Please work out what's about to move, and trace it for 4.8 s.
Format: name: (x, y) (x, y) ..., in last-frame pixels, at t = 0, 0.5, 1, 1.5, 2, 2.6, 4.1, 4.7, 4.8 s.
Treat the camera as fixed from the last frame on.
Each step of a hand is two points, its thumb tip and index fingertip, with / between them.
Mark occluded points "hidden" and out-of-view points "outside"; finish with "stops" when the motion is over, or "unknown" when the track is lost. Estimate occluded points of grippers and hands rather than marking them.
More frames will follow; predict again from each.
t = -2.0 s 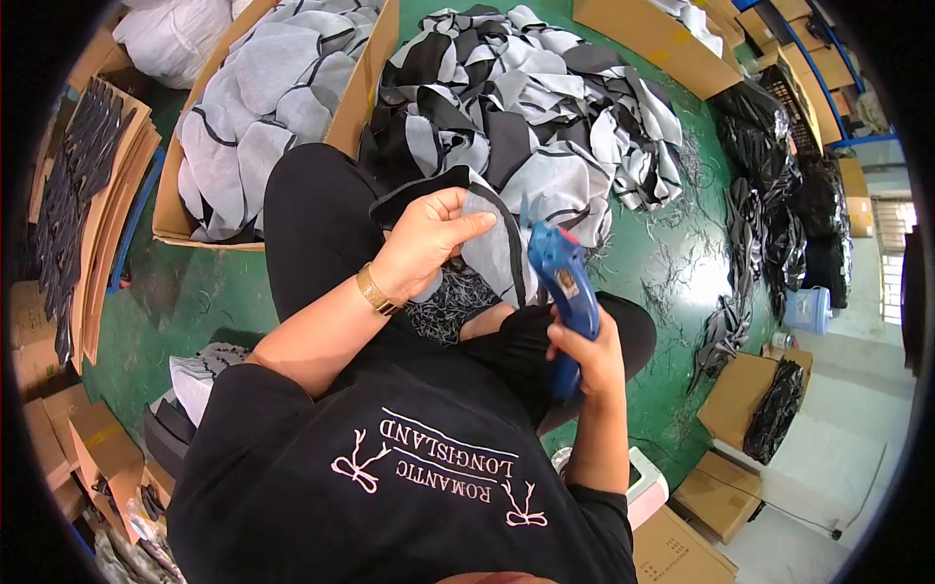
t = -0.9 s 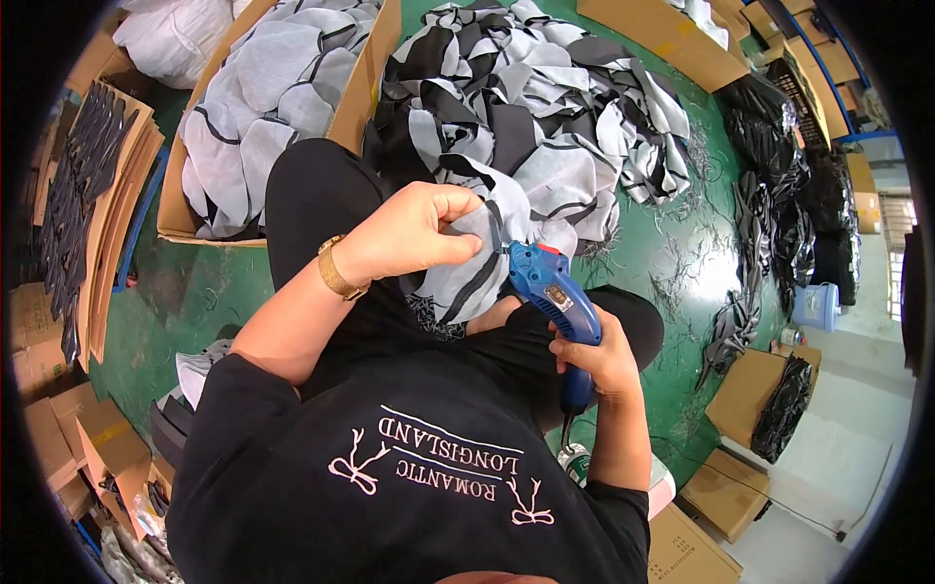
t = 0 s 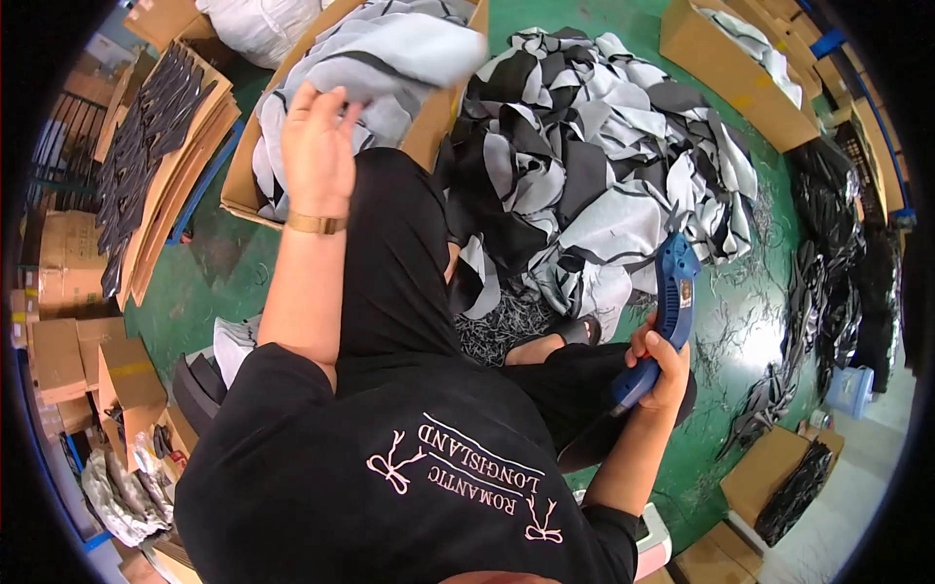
blue electric scissors: (675, 299) (674, 295) (666, 293) (619, 286) (654, 281) (589, 274) (600, 356) (609, 353) (603, 360)
grey and black fabric piece: (402, 55) (352, 84) stops
grey and black fabric piece: (476, 277) (482, 278) (510, 275) (545, 335) (560, 336) (536, 267) (516, 238) (531, 241) (532, 237)
left hand: (337, 90)/(331, 74) (495, 296)/(478, 281) (515, 234)/(520, 224) (558, 301)/(592, 283) (516, 346)/(540, 335) (518, 223)/(549, 218) (546, 271)/(546, 234) (548, 269)/(558, 256) (548, 267)/(556, 256)
right hand: (651, 335)/(651, 317) (654, 325)/(649, 309) (646, 319)/(643, 306) (589, 333)/(599, 299) (637, 302)/(633, 290) (548, 318)/(574, 293) (576, 401)/(590, 377) stops

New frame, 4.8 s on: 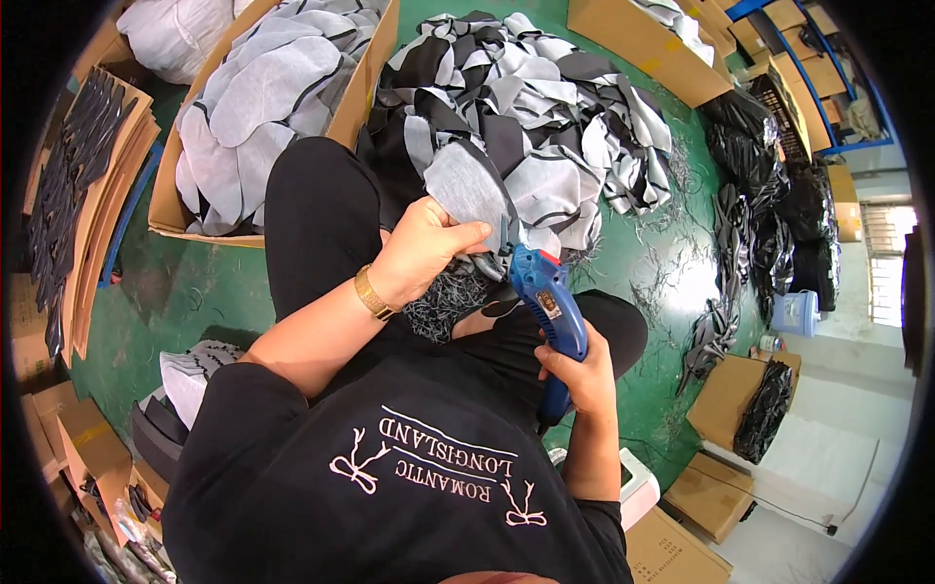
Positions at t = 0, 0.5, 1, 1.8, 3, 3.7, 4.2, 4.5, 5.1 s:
blue electric scissors: (554, 307) (558, 310) (561, 301) (573, 277) (573, 289) (563, 303) (559, 291) (552, 231) (563, 241)
grey and black fabric piece: (470, 197) (474, 210) (489, 240) (483, 250) (491, 233) (481, 239) (473, 250) (494, 262) (480, 208)
left hand: (486, 226)/(492, 216) (485, 243)/(491, 236) (478, 266)/(489, 257) (500, 207)/(505, 193) (494, 205)/(506, 196) (493, 226)/(499, 205) (472, 263)/(484, 252) (498, 270)/(507, 256) (486, 193)/(498, 192)
right hand: (539, 352)/(547, 329) (544, 359)/(548, 334) (544, 350)/(547, 326) (562, 324)/(552, 307) (553, 336)/(556, 314) (550, 348)/(553, 322) (550, 339)/(552, 315) (526, 276)/(543, 260) (538, 284)/(551, 265)

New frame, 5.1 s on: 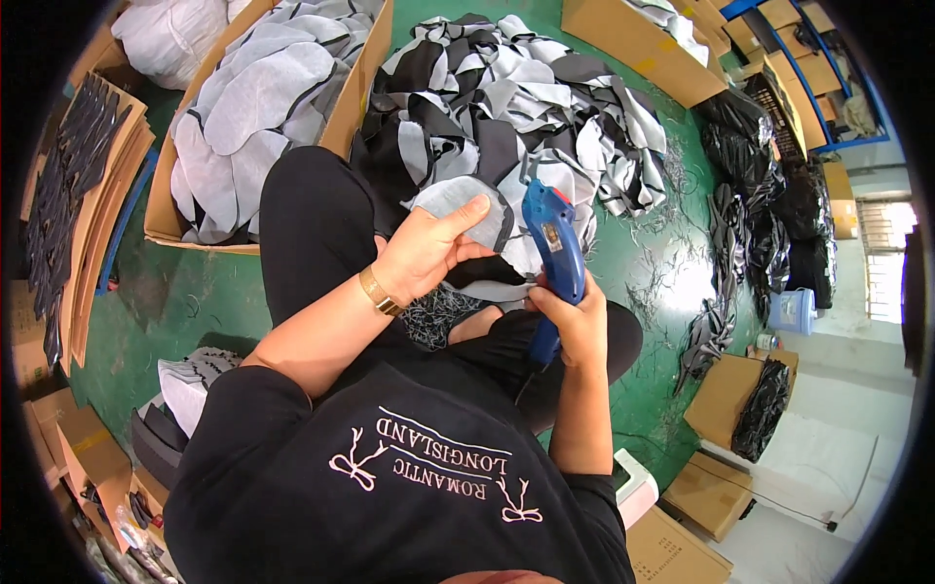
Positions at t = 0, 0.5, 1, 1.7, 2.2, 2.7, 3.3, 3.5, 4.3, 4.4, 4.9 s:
blue electric scissors: (558, 248) (547, 303) (556, 300) (561, 289) (534, 222) (554, 328) (556, 307) (579, 258) (554, 307) stops
grey and black fabric piece: (475, 216) (473, 206) (475, 213) (475, 231) (492, 256) (487, 231) (490, 238) (501, 248) (475, 234) (475, 235) (466, 256)
left hand: (481, 202)/(493, 200) (491, 216)/(495, 198) (487, 229)/(496, 209) (468, 252)/(492, 241) (511, 267)/(518, 249) (498, 230)/(509, 221) (501, 254)/(514, 237) (508, 266)/(520, 247) (484, 228)/(491, 221) (485, 232)/(491, 223) (471, 257)/(478, 251)
right hand: (533, 292)/(546, 273) (529, 346)/(535, 326) (539, 349)/(541, 324) (550, 342)/(549, 321) (512, 274)/(534, 252) (546, 372)/(539, 357) (550, 354)/(535, 339) (558, 299)/(556, 284) (542, 349)/(548, 328) (540, 349)/(545, 324) (539, 352)/(540, 328)

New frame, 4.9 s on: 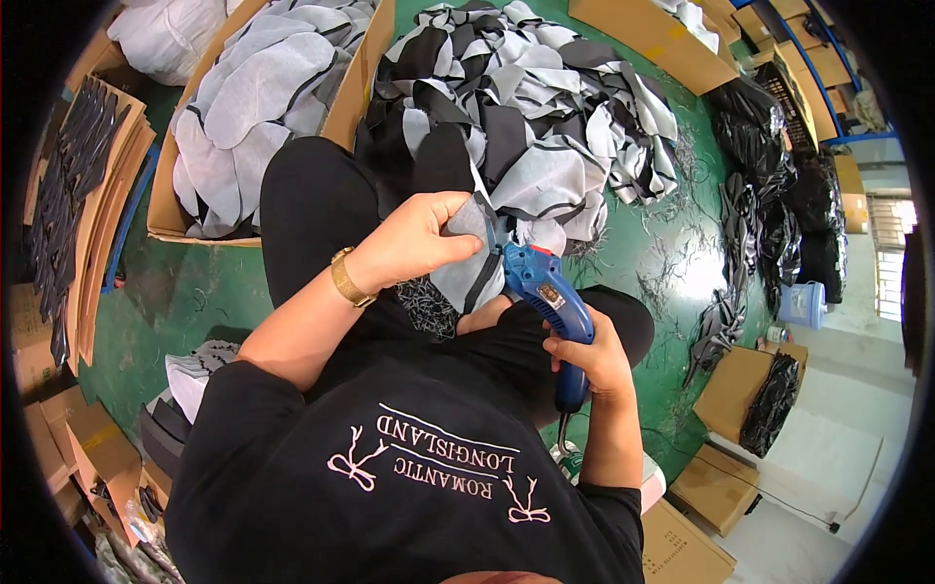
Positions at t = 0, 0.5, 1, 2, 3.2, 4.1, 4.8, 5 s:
blue electric scissors: (557, 301) (554, 301) (564, 258) (626, 219) (598, 208) (626, 226) (539, 218) (564, 235)
grey and black fabric piece: (470, 248) (456, 262) (463, 260) (245, 102) stops
grey and black fabric piece: hidden hidden hidden (484, 234) (475, 177) (505, 287) (469, 205) (465, 196)
left hand: (477, 248)/(484, 241) (455, 258)/(466, 252) (458, 258)/(462, 251) (484, 214)/(473, 226) (423, 141)/(439, 148) (445, 217)/(487, 239) (498, 221)/(502, 205) (490, 205)/(488, 194)
right hand: (548, 345)/(549, 320) (549, 349)/(546, 320) (553, 304)/(546, 284) (618, 247)/(605, 235) (585, 232)/(578, 223) (618, 274)/(601, 241) (512, 262)/(531, 238) (542, 275)/(551, 254)

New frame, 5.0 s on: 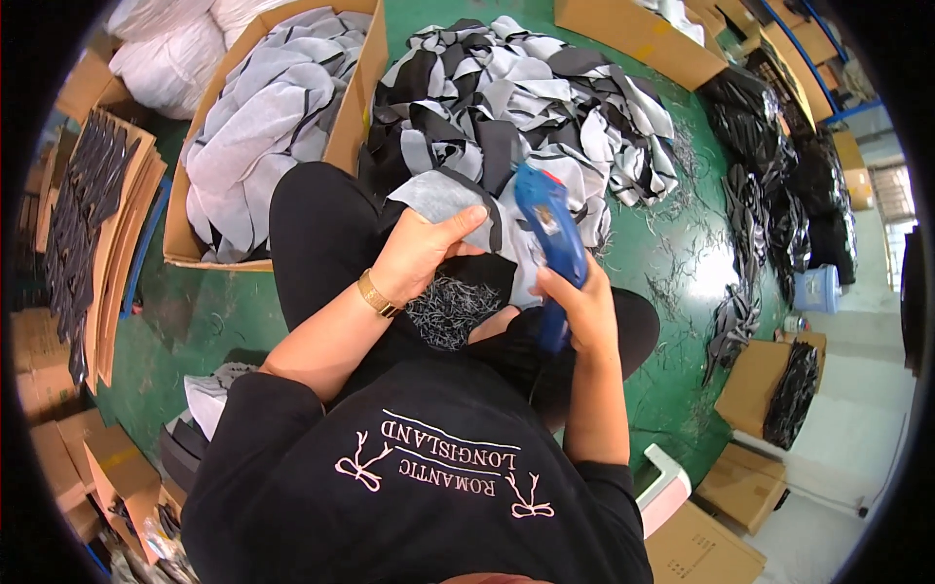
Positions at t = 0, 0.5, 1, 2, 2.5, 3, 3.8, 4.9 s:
blue electric scissors: (555, 237) (542, 298) (553, 296) (548, 227) (559, 310) (564, 306) (580, 235) (563, 324)
grey and black fabric piece: (456, 207) (444, 195) (443, 201) (480, 216) (466, 196) (473, 208) (491, 235) (479, 261)
left hand: (478, 213)/(478, 204) (472, 204)/(477, 198) (480, 219)/(483, 206) (493, 223)/(502, 214) (485, 215)/(488, 198) (490, 238)/(495, 220) (496, 272)/(506, 220) (496, 214)/(512, 198)
right hand: (535, 276)/(545, 256) (531, 342)/(539, 321) (540, 345)/(547, 320) (530, 277)/(544, 258) (549, 358)/(556, 332) (553, 353)/(560, 326) (553, 283)/(561, 263) (558, 368)/(549, 349)

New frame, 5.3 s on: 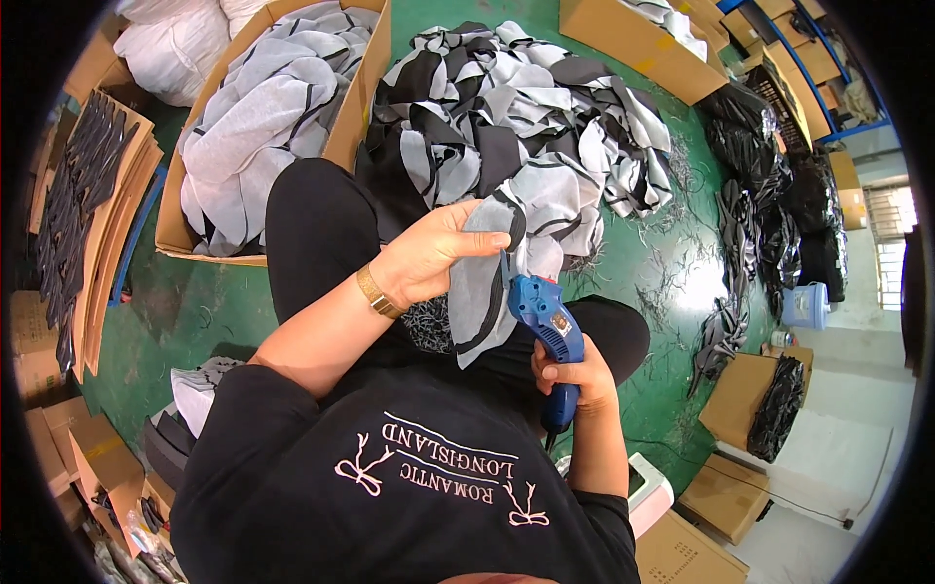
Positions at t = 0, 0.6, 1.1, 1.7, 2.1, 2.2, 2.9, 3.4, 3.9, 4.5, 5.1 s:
blue electric scissors: (557, 328) (552, 315) (581, 295) (558, 315) (560, 313) (560, 313) (601, 258) (580, 246) (568, 235) (546, 234) (576, 253)
grey and black fabric piece: (481, 277) (489, 258) (487, 255) (485, 251) (479, 254) (478, 254) (498, 278) (489, 311) (490, 310) (485, 235) (481, 222)
left hand: (504, 239)/(518, 215) (510, 264)/(522, 224) (494, 224)/(506, 216) (494, 234)/(496, 224) (489, 251)/(502, 231) (482, 258)/(500, 238) (477, 269)/(503, 266) (457, 266)/(465, 281) (514, 268)/(517, 289) (498, 232)/(514, 224) (492, 209)/(499, 204)
right hand: (549, 375)/(539, 355) (549, 365)/(536, 348) (560, 342)/(565, 320) (546, 364)/(548, 341) (551, 364)/(552, 343) (550, 365)/(549, 343) (573, 299)/(575, 280) (569, 280)/(561, 259) (556, 271)/(557, 253) (521, 282)/(542, 257) (558, 298)/(566, 277)

